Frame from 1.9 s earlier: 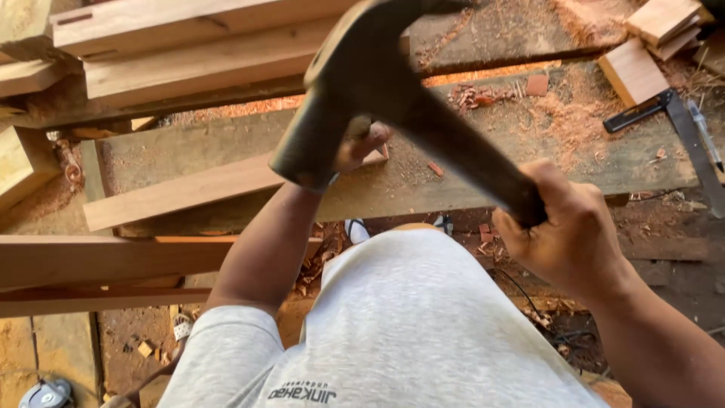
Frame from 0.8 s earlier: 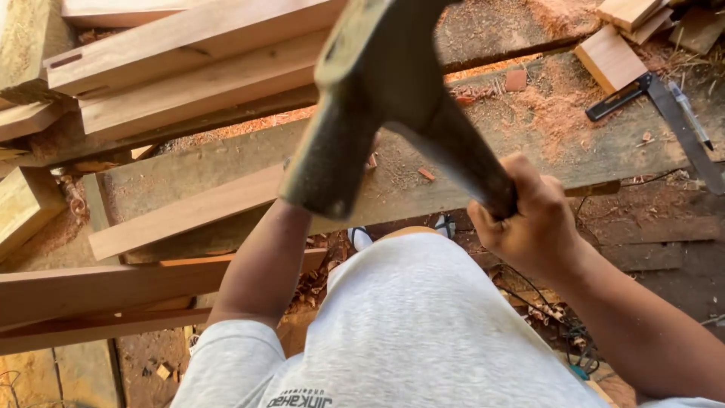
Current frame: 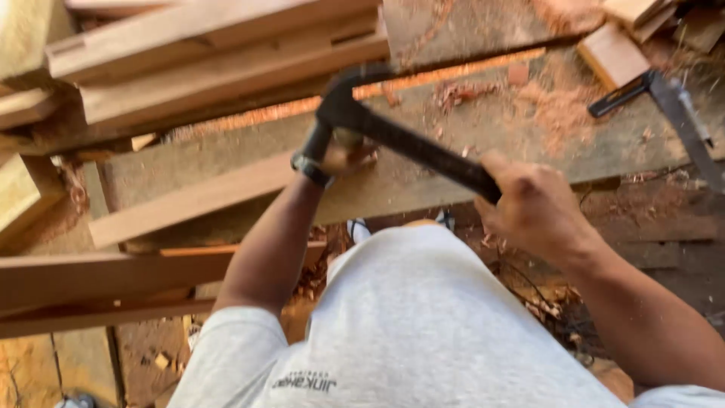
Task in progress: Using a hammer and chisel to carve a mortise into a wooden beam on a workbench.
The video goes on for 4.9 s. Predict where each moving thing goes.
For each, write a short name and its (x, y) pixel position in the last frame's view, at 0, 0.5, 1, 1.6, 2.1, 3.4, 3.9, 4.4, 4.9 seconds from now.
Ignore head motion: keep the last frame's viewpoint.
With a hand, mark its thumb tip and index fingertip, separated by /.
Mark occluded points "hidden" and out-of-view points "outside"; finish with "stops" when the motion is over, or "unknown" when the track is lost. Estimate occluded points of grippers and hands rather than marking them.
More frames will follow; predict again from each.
black claw hammer: (402, 141) (404, 140) (401, 153) (467, 153) (495, 140) (444, 157) stops
wooden-handled chisel: (349, 139) (352, 142) (354, 142) (336, 109) (259, 188) (277, 222) outside outside outside
long wooden beam with mortise: (232, 189) (232, 189) (232, 189) (232, 189) (232, 189) (204, 199) (200, 204) (245, 183) (240, 179)
left hand: (381, 143)/(373, 145) (377, 138)/(368, 137) (382, 130)/(374, 128) (344, 85)/(351, 106) (284, 163)/(280, 167) (294, 217)/(290, 212) (56, 315)/(126, 291) unknown
right hand: (472, 205)/(482, 186) (479, 210)/(479, 179) (473, 213)/(481, 190) (495, 223)/(500, 215) (517, 160)/(534, 148) (369, 165)/(357, 128) (372, 181)/(368, 145) (419, 163)/(421, 126) (370, 177)/(375, 140)

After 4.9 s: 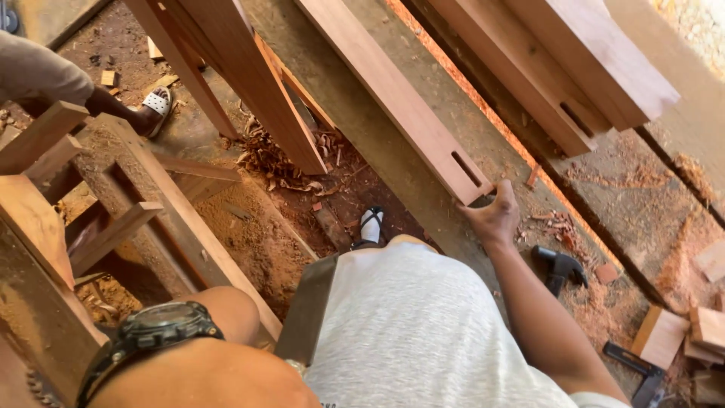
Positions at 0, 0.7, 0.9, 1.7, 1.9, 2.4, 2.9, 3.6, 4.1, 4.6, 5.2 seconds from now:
black claw hammer: (556, 281) (557, 294) (549, 296) (523, 289) (523, 293) (499, 311) (492, 306) (494, 304) (567, 322) (534, 278) (541, 287)
wooden-handled chisel: (297, 346) (475, 128) (496, 154) (418, 133) (450, 139) (553, 220) (549, 214) (557, 206) (548, 205) (534, 194) (541, 202)
long wooden beam with mortise: (391, 85) (372, 57) stops
left hand: outside (527, 162)/(527, 145) (512, 181)/(532, 162) (439, 178)/(458, 157) (484, 188)/(488, 167) (577, 259)/(575, 258) (571, 256)/(540, 229) (575, 241)/(561, 216) (565, 238)/(538, 216) (542, 223)/(558, 192) (556, 234)/(584, 218)
right hand: (457, 203)/(492, 190) (551, 307)/(566, 316) (512, 330)/(531, 347) (467, 302)/(470, 311) (463, 307)/(469, 312) (444, 328)/(454, 335) (439, 321)/(444, 328) (437, 326)/(450, 327) (496, 349)/(555, 362) (480, 345)/(538, 329) (484, 354)/(545, 338)

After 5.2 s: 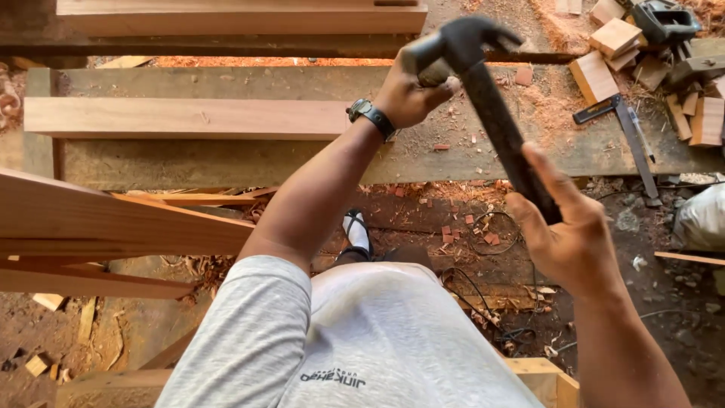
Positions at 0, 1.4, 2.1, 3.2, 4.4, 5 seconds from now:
black claw hammer: (493, 113) (665, 101) (492, 117) (481, 114) (495, 138) (529, 165)
wooden-handled chisel: (431, 74) (429, 76) (431, 81) (419, 87) (432, 85) (441, 86)
left hand: (464, 81)/(467, 52) (456, 89)/(441, 91) (452, 92)/(449, 88) (433, 96)/(451, 61) (454, 90)/(458, 78) (475, 102)/(454, 106)
right hand: (516, 206)/(536, 148) (595, 194)/(681, 137) (504, 201)/(523, 151) (494, 202)/(515, 153) (503, 221)/(519, 175) (524, 255)/(552, 214)

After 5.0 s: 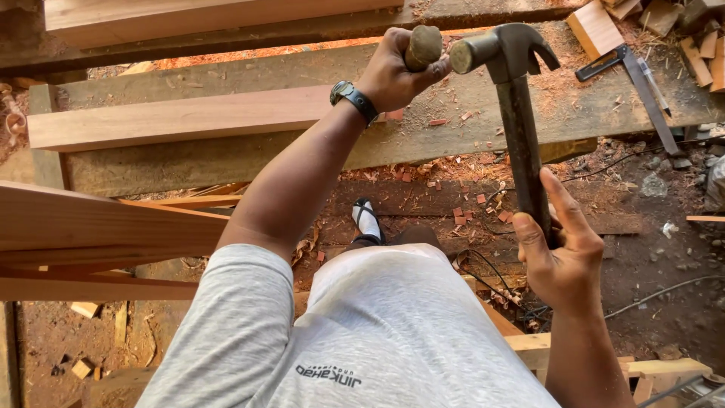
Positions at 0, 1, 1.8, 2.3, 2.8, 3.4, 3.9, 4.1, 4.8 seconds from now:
black claw hammer: (519, 125) (539, 101) (456, 108) (453, 104) (451, 112) (454, 115) (519, 117) (511, 119) (507, 118)
wooden-handled chisel: (419, 52) (420, 61) (403, 69) (399, 67) (398, 74) (404, 76) (412, 54) (411, 47) (420, 47)
left hand: (457, 65)/(436, 72) (442, 79)/(421, 57) (431, 79)/(422, 59) (419, 73)/(412, 50) (423, 79)/(420, 66) (425, 85)/(421, 56) (456, 50)/(454, 45) (446, 48)/(436, 57) (449, 55)/(445, 51)
right hand: (520, 221)/(548, 174) (523, 214)/(565, 166) (478, 191)/(494, 143) (476, 186)/(491, 137) (473, 187)/(482, 140) (475, 196)/(488, 146) (516, 212)/(545, 167) (512, 215)/(538, 170) (510, 215)/(535, 169)

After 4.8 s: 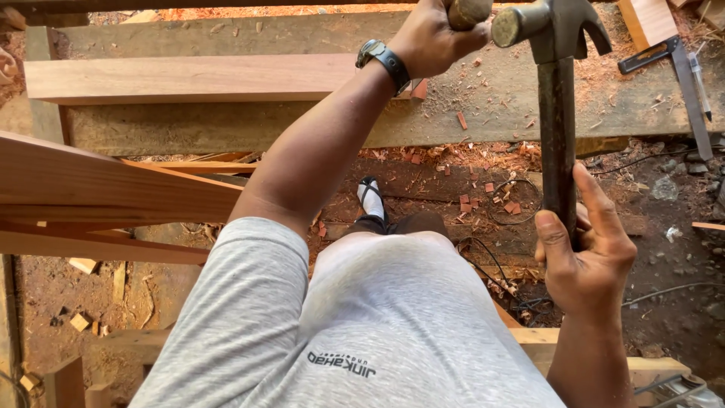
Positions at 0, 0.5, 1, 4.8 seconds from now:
black claw hammer: (556, 108) (557, 105) (582, 86) (586, 100)
left hand: (495, 30)/(490, 24) (493, 35)/(490, 29) (488, 32)/(472, 45) unknown
right hand: (544, 214)/(578, 167) (544, 214)/(581, 169) (548, 175)/(593, 138) (576, 202)/(618, 153)

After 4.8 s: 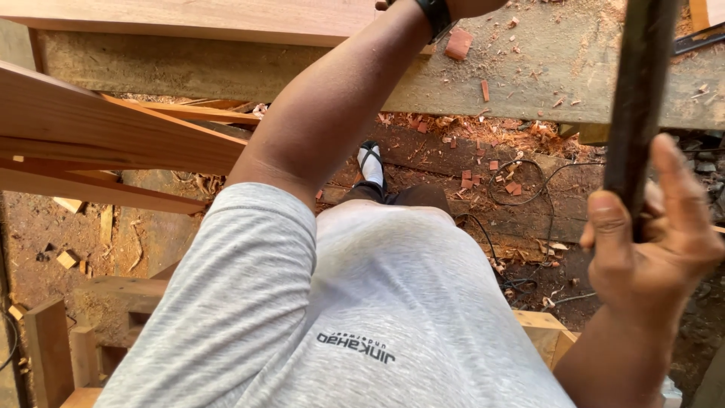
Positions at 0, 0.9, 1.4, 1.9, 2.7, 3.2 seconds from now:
black claw hammer: (640, 79) outside outside outside (552, 41) (571, 27)
right hand: (602, 195)/(663, 145) (684, 133)/(724, 110) outside/(665, 167) (678, 139)/(686, 117) (559, 140)/(603, 73) (563, 142)/(615, 82)

